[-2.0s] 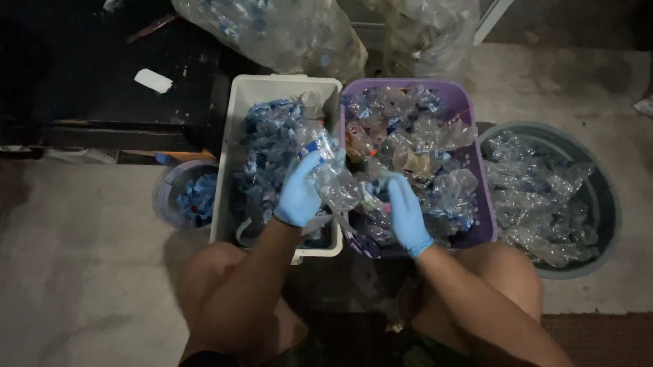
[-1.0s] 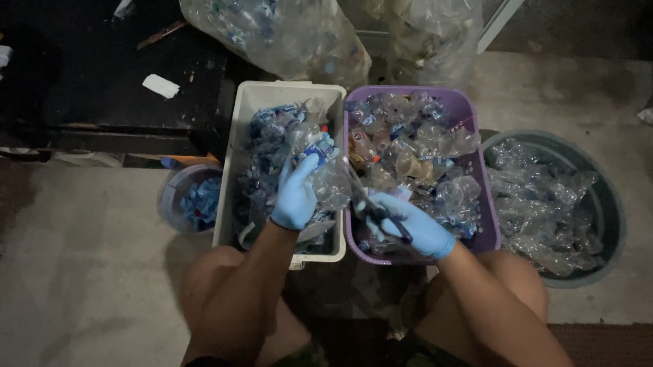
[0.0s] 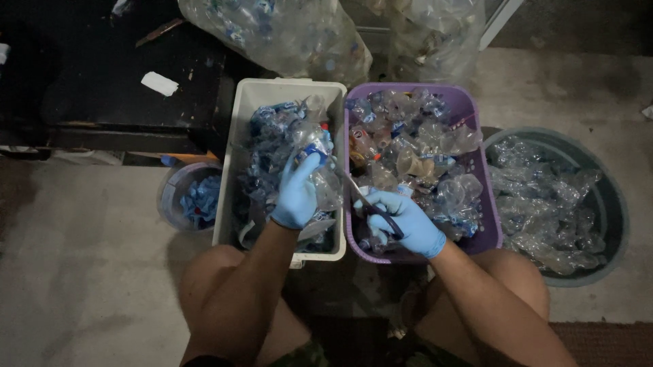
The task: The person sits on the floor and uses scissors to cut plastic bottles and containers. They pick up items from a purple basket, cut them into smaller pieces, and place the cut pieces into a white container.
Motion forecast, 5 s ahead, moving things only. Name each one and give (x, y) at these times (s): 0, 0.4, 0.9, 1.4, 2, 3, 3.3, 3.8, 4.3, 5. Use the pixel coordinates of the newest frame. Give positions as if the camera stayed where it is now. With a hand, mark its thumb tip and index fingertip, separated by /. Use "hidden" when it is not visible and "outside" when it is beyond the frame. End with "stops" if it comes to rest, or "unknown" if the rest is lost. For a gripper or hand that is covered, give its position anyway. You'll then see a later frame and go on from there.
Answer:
small clear plastic bottle: (318, 166) (309, 167) (316, 165) (357, 196) (372, 196) (368, 183) (368, 180) (367, 193) (367, 193) (369, 198)
dark-handled scissors: (369, 207) (370, 210) (354, 234) (368, 244) stops
blue bottle label: (313, 153) (306, 146) (312, 154) (360, 184) (369, 180) (348, 171) (347, 184) (349, 181) (330, 170) (306, 140)
left hand: (321, 149)/(309, 134) (299, 151)/(290, 145) (316, 151)/(313, 142) (370, 185)/(360, 173) (371, 190)/(370, 187) (354, 178)/(349, 173) (363, 185)/(355, 174) (362, 184)/(356, 171) (341, 167)/(336, 165) (321, 147)/(313, 133)
right hand: (368, 220)/(360, 208) (373, 230)/(373, 216) (363, 239)/(366, 238) (369, 183)/(359, 182) (379, 181)/(373, 182) (383, 175)/(389, 164) (356, 198)/(379, 157) (363, 187)/(370, 160) (374, 180)/(372, 162) (365, 186)/(368, 176)

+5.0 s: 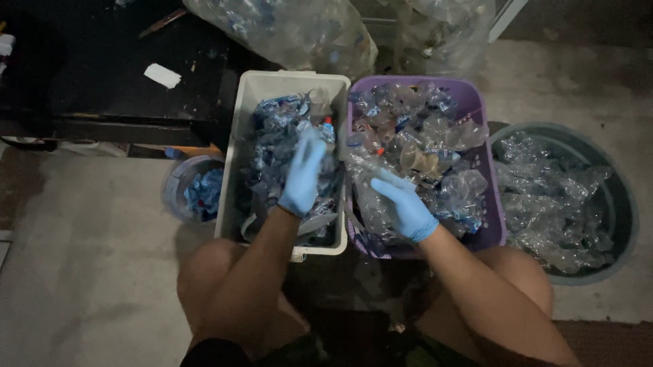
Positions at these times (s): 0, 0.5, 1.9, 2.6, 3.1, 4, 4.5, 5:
small clear plastic bottle: (372, 194) (360, 223) (352, 173) (339, 190) (376, 166) (589, 195) (596, 199) hidden
left hand: (324, 141)/(316, 127) (348, 191)/(360, 176) (341, 151)/(344, 150) (338, 165)/(334, 176) (347, 151)/(348, 143) (363, 199)/(372, 188) (361, 190)/(367, 177) (375, 203)/(383, 195)
right hand: (368, 182)/(372, 172) (373, 233)/(336, 235) (351, 201)/(355, 199) (341, 220)/(346, 209) (375, 198)/(384, 185) (587, 208)/(581, 217) (586, 209)/(610, 207) (554, 209)/(555, 213)

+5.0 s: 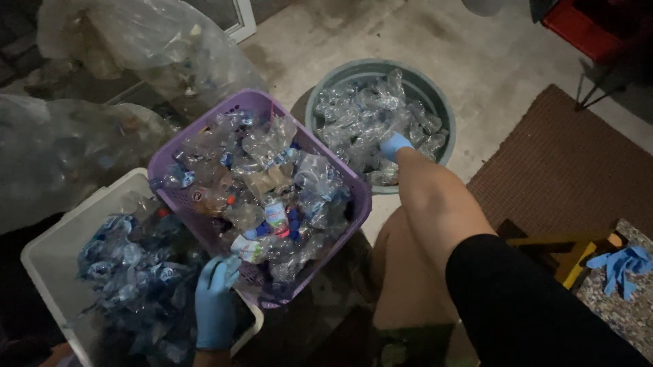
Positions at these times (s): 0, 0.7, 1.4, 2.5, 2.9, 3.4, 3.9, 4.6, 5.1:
large clear Le Minerale bottle: (251, 249) (251, 249) (256, 248) (182, 221) (209, 269) (233, 255) (233, 262) (232, 262) (201, 303)
blue bottle cap: hidden hidden hidden (176, 206) (192, 269) (128, 306) outside hidden hidden
white and green Le Minerale label: (248, 249) (248, 249) (249, 248) (189, 231) (209, 280) (231, 261) (231, 267) (227, 267) (200, 316)
left hand: (234, 276)/(236, 262) (235, 278)/(231, 266) (220, 337)/(203, 314) (193, 299)/(129, 280) (198, 291)/(175, 272) (145, 296)/(124, 285) outside outside (177, 334)/(159, 295)
right hand: (380, 141)/(386, 140) (284, 155)/(280, 145) (277, 238)/(278, 230) (223, 207)/(201, 186) (239, 249)/(214, 236) (251, 234)/(235, 222) (250, 247)/(235, 230) (246, 250)/(240, 229) (235, 275)/(191, 258)

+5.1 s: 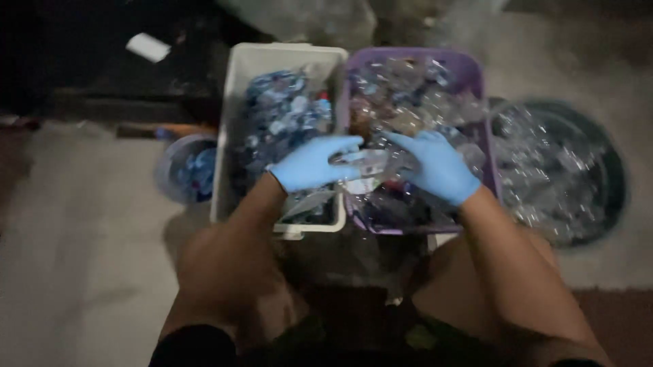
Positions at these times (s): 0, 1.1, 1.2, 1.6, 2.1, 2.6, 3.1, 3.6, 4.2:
dark-handled scissors: (357, 209) (357, 209) (357, 209) (357, 209) (357, 209) (357, 209) (361, 201) (394, 180) (388, 178)
large clear Le Minerale bottle: (371, 169) (395, 149) (399, 150) (401, 153) (396, 175) (315, 100) (307, 97) (279, 87) (280, 83)
white and green Le Minerale label: (362, 177) (384, 183) (381, 185) (384, 184) (403, 214) (348, 124) (343, 124) (323, 119) (322, 123)
left hand: (359, 172)/(357, 138) (396, 180)/(385, 154) (389, 184)/(381, 154) (394, 185)/(377, 162) (401, 179)/(409, 178) (344, 116)/(347, 116) (319, 101)/(323, 102) (297, 93)/(306, 91) (280, 86)/(296, 80)
right hand: (400, 172)/(389, 134) (423, 107)/(431, 102) (424, 95)/(428, 96) (424, 84)/(425, 91) (420, 91)/(413, 91) (384, 191)/(386, 180) (368, 211)/(369, 196) (420, 197)/(387, 188) (410, 190)/(376, 182)

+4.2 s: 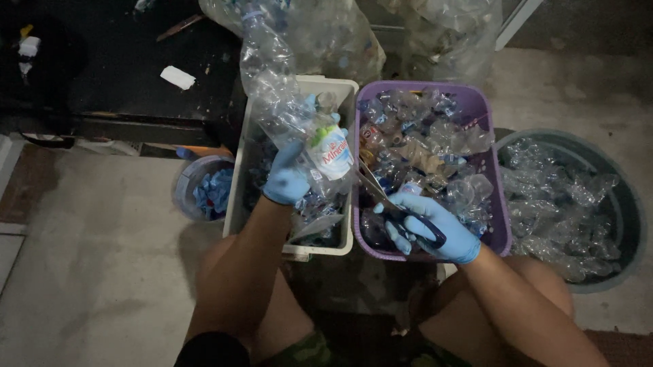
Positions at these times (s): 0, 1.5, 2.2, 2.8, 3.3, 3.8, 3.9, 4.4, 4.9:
dark-handled scissors: (392, 207) (385, 209) (381, 211) (372, 232) (360, 234) (367, 242) stops
large clear Le Minerale bottle: (293, 115) (280, 113) (285, 115) (277, 115) (298, 116) (349, 147) (366, 144) (381, 125) (364, 122)
white and green Le Minerale label: (331, 152) (321, 149) (325, 151) (317, 149) (332, 157) (369, 188) (375, 175) (380, 166) (367, 161)
left hand: (293, 118)/(308, 113) (293, 136)/(316, 108) (312, 130)/(322, 104) (291, 121)/(310, 110) (310, 139)/(327, 110) (358, 161)/(356, 159) (363, 154)/(353, 143) (377, 186)/(361, 182) (352, 168)/(345, 172)
right hand: (410, 221)/(379, 211) (396, 225)/(375, 214) (383, 228)/(370, 214) (373, 243)/(377, 235) (370, 238)/(375, 240) (390, 172)/(357, 180) (393, 164)/(365, 168) (382, 160)/(381, 155) (368, 153)/(366, 148)

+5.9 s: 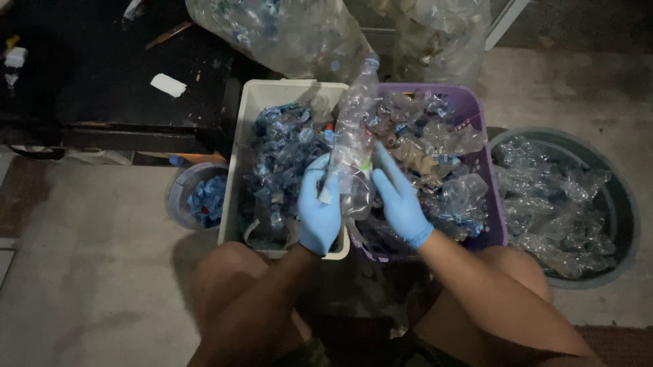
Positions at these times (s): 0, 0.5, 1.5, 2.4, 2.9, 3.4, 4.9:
large clear Le Minerale bottle: (354, 143) (364, 153) (365, 148) (353, 159) (343, 160) (344, 151) (362, 132)
white and green Le Minerale label: (335, 187) (328, 171) (291, 148) stops
pale blue and white label remnant: hidden (351, 186) (354, 173) (337, 182) (333, 180) (339, 172) (338, 166)
left hand: (340, 171)/(335, 167) (339, 168)/(325, 157) (320, 160)/(299, 174) (370, 198)/(356, 169) (366, 195)/(350, 169) (359, 193)/(350, 174) (343, 179)/(330, 147)
right hand: (372, 177)/(384, 142) (347, 202)/(364, 145) (362, 182)/(374, 153) (374, 173)/(377, 175) (379, 165)/(383, 169) (385, 165)/(385, 156) (366, 176)/(387, 149)

